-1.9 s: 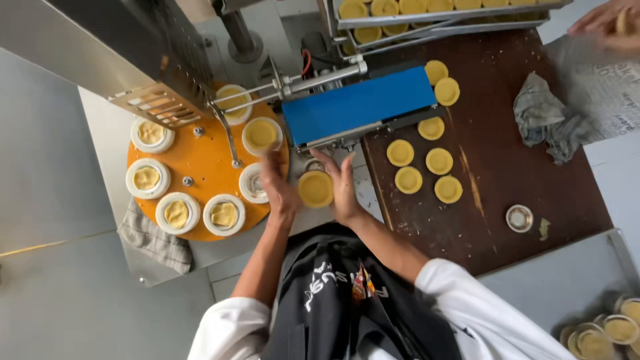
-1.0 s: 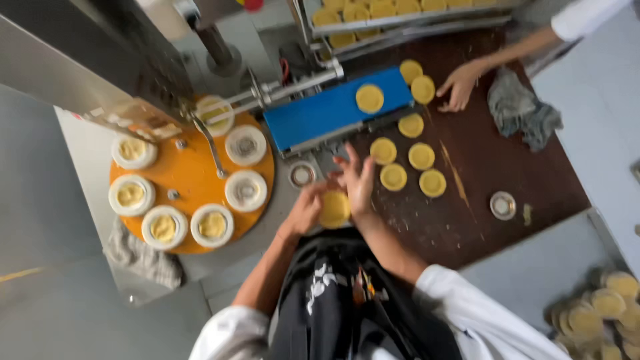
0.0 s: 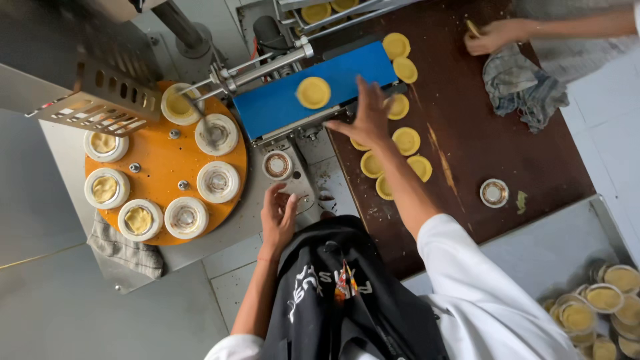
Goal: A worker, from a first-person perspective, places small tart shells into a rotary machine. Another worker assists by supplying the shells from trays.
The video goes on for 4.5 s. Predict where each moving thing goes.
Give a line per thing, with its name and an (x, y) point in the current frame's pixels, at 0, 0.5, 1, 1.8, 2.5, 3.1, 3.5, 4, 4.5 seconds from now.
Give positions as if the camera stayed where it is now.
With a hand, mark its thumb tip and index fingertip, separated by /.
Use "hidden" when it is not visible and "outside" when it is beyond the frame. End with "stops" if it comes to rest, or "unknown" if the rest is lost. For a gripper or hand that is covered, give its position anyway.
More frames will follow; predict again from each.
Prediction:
yellow tart shell: (313, 93) (304, 132) (286, 254) (331, 257) (368, 246) (386, 235) (398, 227) (411, 219) (411, 219)
yellow tart shell: hidden hidden (185, 112) (185, 112) (185, 112) (185, 112) (322, 91) (265, 214) (276, 238)
left hand: (294, 195)/(285, 185) (262, 212)/(256, 202) (269, 255)/(285, 227) (256, 259)/(270, 216) (328, 241)/(326, 226) (285, 217)/(278, 207) (271, 203)/(259, 196) (245, 226)/(248, 200) (235, 289)/(235, 228)
right hand: (325, 124)/(359, 74) (298, 149)/(317, 120) (300, 245)/(309, 194) (372, 245)/(333, 217) (374, 231)/(367, 220) (330, 124)/(363, 83) (315, 104)/(333, 72) (257, 242)/(270, 169) (301, 215)/(271, 198)

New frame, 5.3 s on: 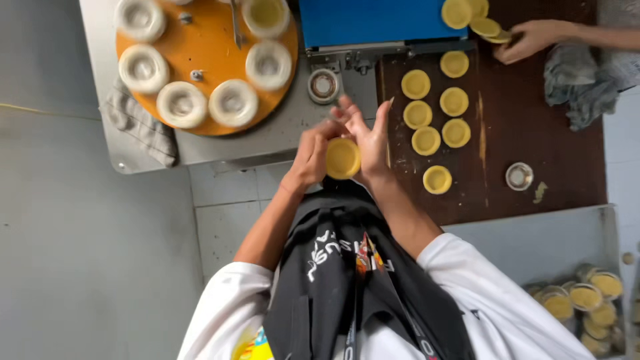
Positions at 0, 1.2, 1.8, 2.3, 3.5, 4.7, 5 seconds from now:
yellow tart shell: (341, 158) (352, 119) (345, 121) (314, 113) (348, 155) (402, 145) (398, 136)
empty metal tart tin: hidden hidden hidden (348, 110) (327, 91) stops
left hand: (315, 135)/(350, 140) (357, 149)/(340, 111) (355, 150)/(336, 111) (328, 139)/(305, 106) (334, 146)/(361, 145) (391, 158)/(390, 143) (391, 141)/(379, 105)
right hand: (389, 106)/(342, 98) (352, 140)/(361, 117) (348, 139)/(355, 120) (365, 106)/(376, 93) (401, 115)/(362, 93) (447, 145)/(416, 114) (439, 145)/(415, 114)

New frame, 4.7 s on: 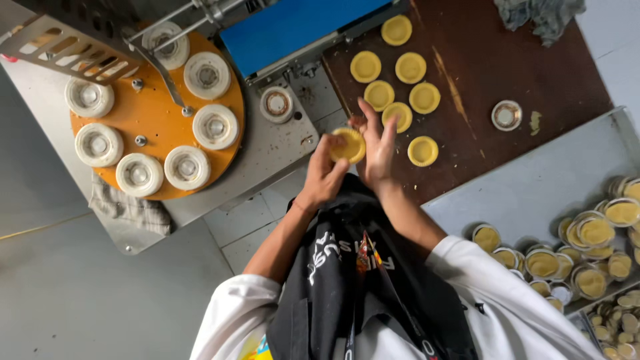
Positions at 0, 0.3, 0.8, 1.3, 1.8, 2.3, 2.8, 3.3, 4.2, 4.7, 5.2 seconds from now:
yellow tart shell: (347, 146) (340, 139) (321, 148) (323, 148) (320, 154) (318, 154) (319, 159) (323, 151) (452, 128) stops
left hand: (345, 159)/(342, 142) (341, 141)/(318, 108) (297, 131)/(314, 127) (293, 138)/(316, 129) (302, 144)/(309, 138) (267, 146)/(291, 135) (307, 154)/(316, 138) (294, 172)/(312, 126) (324, 176)/(331, 173) (420, 242)/(413, 226) (469, 285)/(481, 248)
right hand: (399, 123)/(360, 101) (390, 126)/(359, 102) (342, 128)/(324, 121) (313, 145)/(315, 127) (312, 145)/(313, 131) (312, 142)/(312, 131) (353, 111)/(316, 95) (360, 138)/(324, 101) (523, 154)/(516, 158) (482, 246)/(524, 227) (565, 214)/(634, 229)

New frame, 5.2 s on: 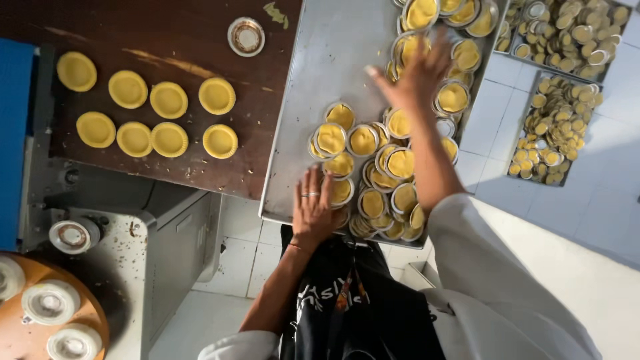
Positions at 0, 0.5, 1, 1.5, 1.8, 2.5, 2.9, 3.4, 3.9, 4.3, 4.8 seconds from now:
stack of dough-filled tart tins: (339, 116) (324, 106) (324, 105) (366, 27) (375, 32) (258, 207) (173, 266) outside outside outside outside
tart tin with yellow dough: hidden hidden hidden hidden hidden hidden (101, 348) outside outside stops
left hand: (350, 206)/(329, 171) (335, 209)/(299, 171) (337, 204)/(301, 177) (318, 204)/(291, 183) (319, 203)/(292, 183) (256, 209)/(240, 194) outside outside outside outside outside
right hand: (367, 68)/(424, 25) (339, 126)/(332, 85) (331, 124)/(321, 84) (349, 44)/(359, 9) (369, 62)/(366, 16) (257, 191)/(246, 175) (170, 247)/(159, 244) outside outside outside (2, 337)/outside

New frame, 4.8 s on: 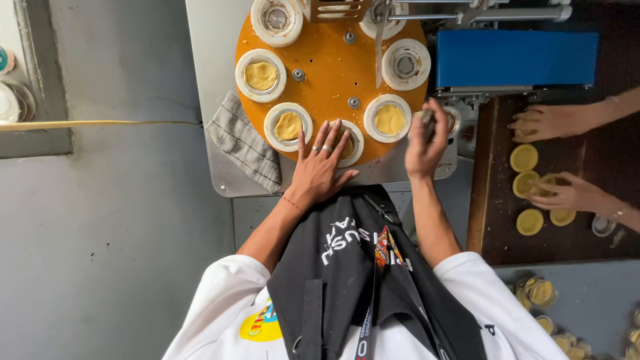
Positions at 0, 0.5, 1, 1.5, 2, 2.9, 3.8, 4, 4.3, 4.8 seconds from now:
stack of dough-filled tart tins: (426, 126) (412, 132) (418, 124) (401, 149) (398, 154) (394, 146) hidden hidden hidden hidden
tart tin with yellow dough: (343, 145) (281, 14) stops
tart tin with yellow dough: hidden hidden hidden hidden hidden hidden (436, 155) (439, 161) (435, 155) (460, 135)
left hand: (359, 172)/(349, 132) (355, 163)/(343, 127) (342, 152)/(326, 112) (365, 155)/(348, 98) (396, 190)/(394, 129) (381, 169)/(368, 115) (390, 170)/(404, 128) (408, 166)/(404, 127) (419, 167)/(413, 121) (460, 141)/(466, 125)
right hand: (417, 119)/(432, 100) (386, 133)/(414, 107) (399, 115)/(423, 102) (414, 140)/(409, 120) (383, 152)/(395, 126) (406, 135)/(396, 118) (458, 143)/(431, 131) (464, 151)/(433, 136) (441, 149)/(432, 129) (466, 118)/(443, 114)

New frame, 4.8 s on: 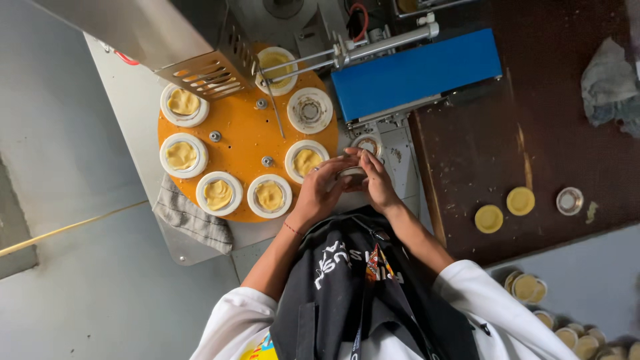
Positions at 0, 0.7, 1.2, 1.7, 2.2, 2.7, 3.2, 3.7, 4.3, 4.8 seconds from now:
tart tin with yellow dough: (274, 68) (274, 68) (416, 72) (388, 98) (350, 156) (310, 174) (319, 166) (342, 171) (421, 171) (538, 128)
tart tin with yellow dough: (350, 175) (308, 159) (262, 198) stops
left hand: (354, 179)/(355, 164) (349, 183)/(319, 158) (563, 208)/(601, 157) (555, 267)/(598, 226) (322, 163)/(316, 113) (297, 197)/(301, 135) (261, 155)/(265, 129) (289, 146)/(300, 124) (384, 135)/(376, 125) (418, 149)/(405, 137)
right hand: (363, 153)/(348, 150) (399, 107)/(429, 73) (400, 86)/(435, 60) (380, 119)/(408, 81) (349, 185)/(366, 113) (311, 213)/(329, 123) (367, 139)/(324, 124) (385, 143)/(337, 133) (418, 155)/(397, 153) (469, 89)/(517, 63)

